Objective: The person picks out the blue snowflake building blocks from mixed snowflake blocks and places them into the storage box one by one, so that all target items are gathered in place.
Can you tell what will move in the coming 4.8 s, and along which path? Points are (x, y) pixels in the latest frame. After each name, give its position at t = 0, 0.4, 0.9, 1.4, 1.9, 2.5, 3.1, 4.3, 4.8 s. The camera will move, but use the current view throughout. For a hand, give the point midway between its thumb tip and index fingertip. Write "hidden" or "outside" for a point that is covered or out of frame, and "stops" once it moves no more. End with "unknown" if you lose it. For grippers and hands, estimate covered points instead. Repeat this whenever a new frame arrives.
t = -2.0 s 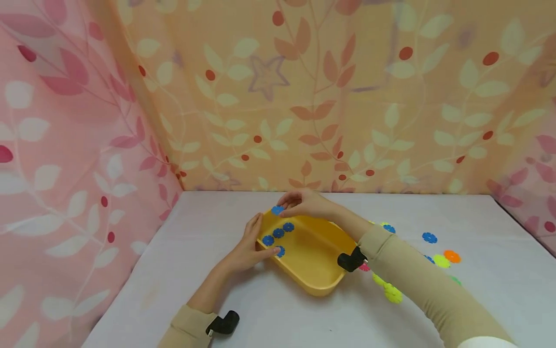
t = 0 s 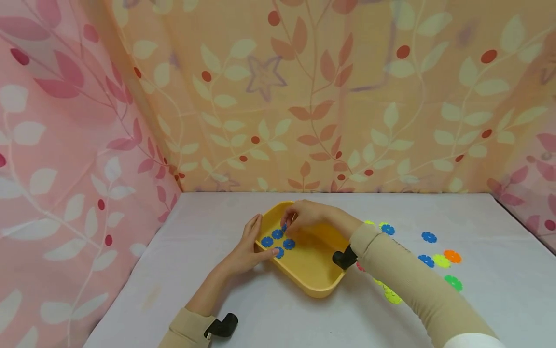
right hand: (284, 230) (308, 203) (378, 215) (393, 227) (390, 231) (390, 233) (391, 232) (387, 233) (384, 231)

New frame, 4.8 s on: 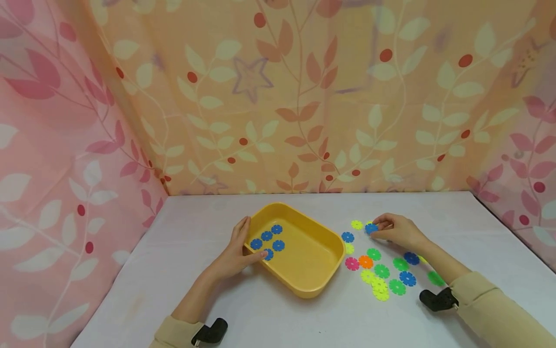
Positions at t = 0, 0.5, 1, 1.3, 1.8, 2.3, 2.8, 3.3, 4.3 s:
blue snowflake block: (372, 228) (320, 216) (289, 240) (291, 243) (289, 237) stops
right hand: (371, 230) (321, 220) (289, 243) (291, 245) (288, 240) (288, 240) (291, 225) (336, 220) (349, 238)

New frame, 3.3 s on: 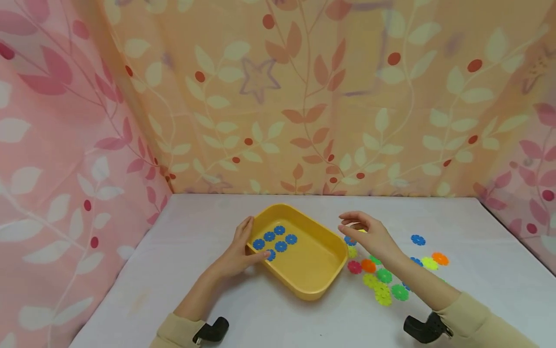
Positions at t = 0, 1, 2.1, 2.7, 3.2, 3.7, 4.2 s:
blue snowflake block: (350, 241) (351, 239) (354, 240) (354, 229) (319, 234) (289, 259) (285, 266)
right hand: (339, 223) (352, 241) (353, 242) (353, 230) (318, 237) (288, 263) (284, 270)

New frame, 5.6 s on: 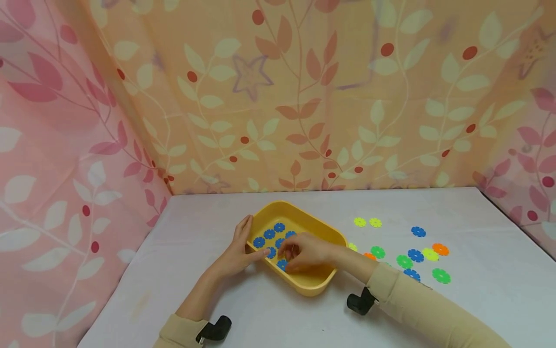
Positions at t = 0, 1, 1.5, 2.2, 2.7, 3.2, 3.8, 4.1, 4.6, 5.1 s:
blue snowflake block: (412, 276) (412, 276) (412, 276) (412, 274) (411, 275) (412, 275) (412, 275) (411, 274) (370, 249) (305, 245)
right hand: (281, 264) (380, 240) (412, 268) (412, 277) (411, 279) (410, 279) (411, 279) (410, 278) (370, 253) (304, 247)

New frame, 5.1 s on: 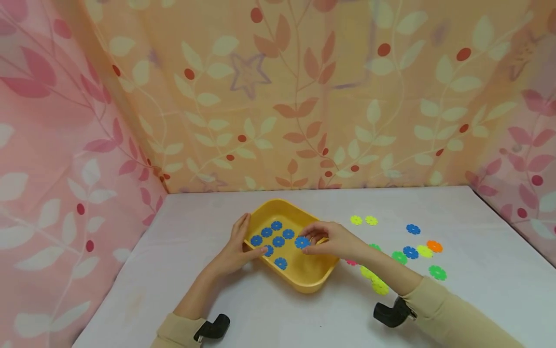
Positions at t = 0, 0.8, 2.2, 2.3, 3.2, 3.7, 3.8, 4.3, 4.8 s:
blue snowflake block: (302, 243) (292, 252) stops
right hand: (301, 245) (289, 255) (344, 224) (358, 227) (410, 252) stops

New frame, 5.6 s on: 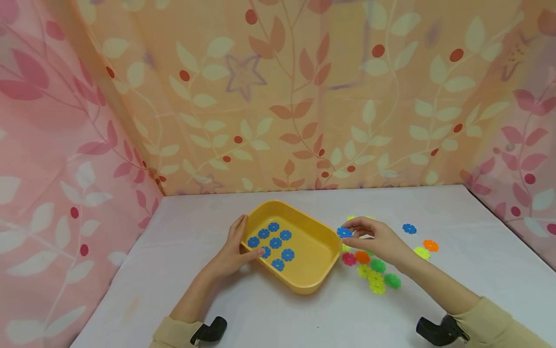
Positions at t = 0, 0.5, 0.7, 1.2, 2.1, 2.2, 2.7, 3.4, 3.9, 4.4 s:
blue snowflake block: (345, 233) (295, 245) stops
right hand: (343, 235) (294, 249) (293, 248) (297, 250) (299, 248) (299, 248) (295, 242) (336, 216) (399, 217) (412, 228)

